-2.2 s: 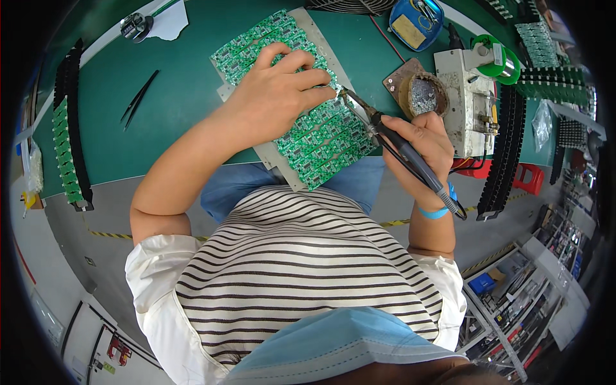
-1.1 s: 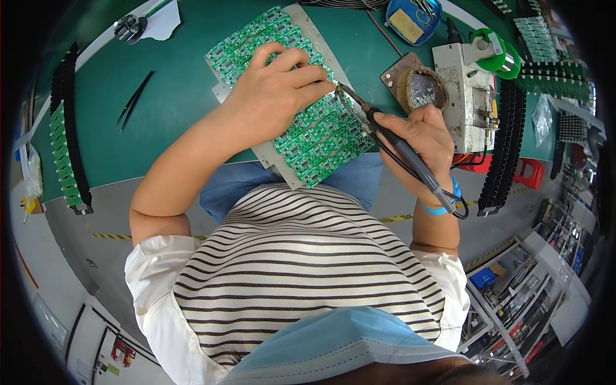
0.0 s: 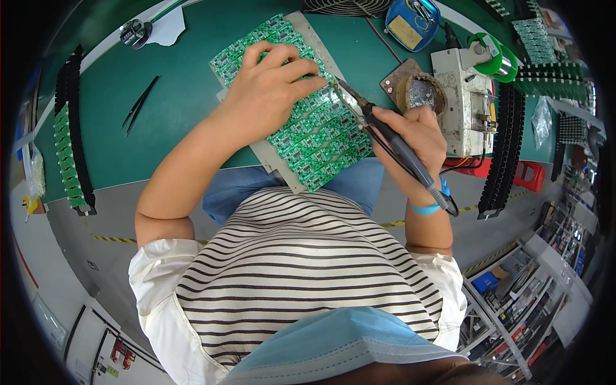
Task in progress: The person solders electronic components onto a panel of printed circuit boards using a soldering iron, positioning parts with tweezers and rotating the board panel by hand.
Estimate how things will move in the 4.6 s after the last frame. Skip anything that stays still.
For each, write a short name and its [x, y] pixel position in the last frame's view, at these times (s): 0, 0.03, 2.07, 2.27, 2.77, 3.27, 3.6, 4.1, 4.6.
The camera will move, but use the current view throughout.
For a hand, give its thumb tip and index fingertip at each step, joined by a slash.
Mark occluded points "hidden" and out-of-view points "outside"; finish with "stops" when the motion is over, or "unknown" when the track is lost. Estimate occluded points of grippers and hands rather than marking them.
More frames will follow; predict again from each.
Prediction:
soldering iron: [393, 139] [392, 138] [413, 140] [438, 158] [393, 137] [391, 133] [397, 135] [445, 161] [386, 117]
left hand: [289, 89]/[319, 79] [289, 89]/[319, 79] [293, 88]/[314, 82] [293, 88]/[314, 81] [292, 88]/[315, 80] [292, 89]/[316, 80] [292, 89]/[318, 79] [289, 80]/[315, 71] [282, 77]/[307, 71]
right hand: [377, 137]/[373, 110] [375, 136]/[372, 109] [396, 134]/[398, 110] [416, 150]/[428, 129] [377, 134]/[373, 108] [373, 127]/[367, 104] [381, 130]/[377, 107] [418, 154]/[435, 133] [368, 117]/[362, 90]

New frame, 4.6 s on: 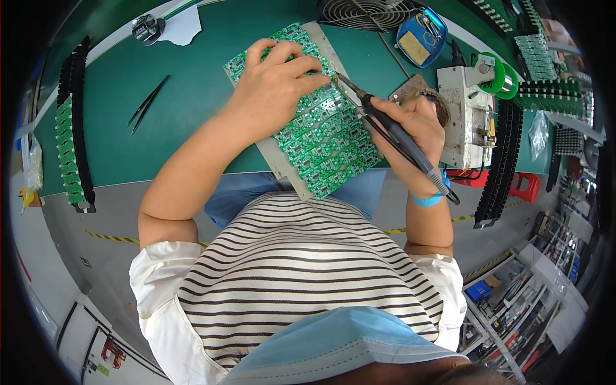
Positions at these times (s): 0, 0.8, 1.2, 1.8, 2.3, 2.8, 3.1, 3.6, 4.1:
soldering iron: [395, 130] [399, 128] [398, 127] [399, 129] [433, 166] [400, 143] [398, 139] [395, 126] [392, 129]
green circuit board panel: [301, 110] [302, 109] [302, 109] [302, 109] [302, 110] [303, 107] [306, 110] [311, 118] [310, 119]
right hand: [377, 129]/[374, 104] [377, 126]/[370, 100] [378, 123]/[371, 99] [381, 126]/[374, 102] [427, 162]/[445, 147] [386, 146]/[394, 114] [381, 144]/[386, 111] [379, 128]/[378, 97] [374, 126]/[369, 101]

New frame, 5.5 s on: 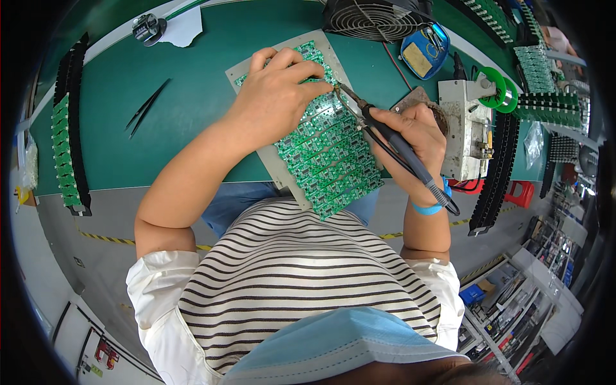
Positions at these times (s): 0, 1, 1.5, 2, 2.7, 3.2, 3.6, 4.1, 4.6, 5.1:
soldering iron: [394, 138] [408, 151] [390, 123] [388, 121] [385, 125] [388, 124] [389, 121] [420, 142] [415, 162] [388, 125]
left hand: [298, 95]/[325, 89] [299, 77]/[318, 72] stops
right hand: [375, 138]/[373, 114] [393, 149]/[405, 122] [370, 126]/[367, 95] [370, 123]/[365, 95] [368, 123]/[363, 98] [371, 125]/[366, 98] [368, 119]/[363, 94] [404, 142]/[411, 118] [401, 157]/[413, 132] [369, 124]/[363, 97]

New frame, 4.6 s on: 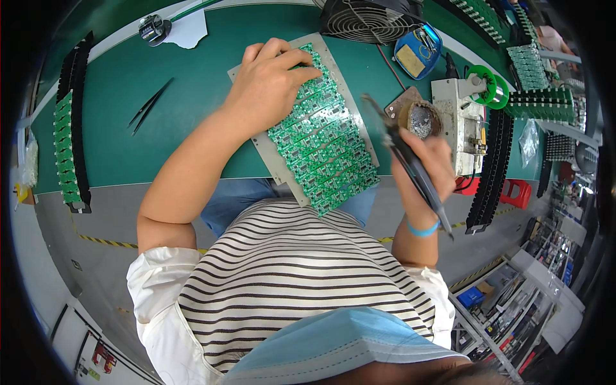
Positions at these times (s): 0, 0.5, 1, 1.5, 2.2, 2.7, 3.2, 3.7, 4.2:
soldering iron: [408, 158] [381, 123] [430, 166] [394, 139] [375, 104] [375, 104] [374, 102] [378, 102] [406, 126]
right hand: [395, 154]/[406, 128] [364, 122]/[357, 96] [411, 159]/[423, 141] [377, 140]/[385, 110] [356, 109]/[349, 78] [358, 109]/[351, 77] [357, 106]/[349, 76] [358, 107]/[351, 78] [388, 127]/[392, 99]

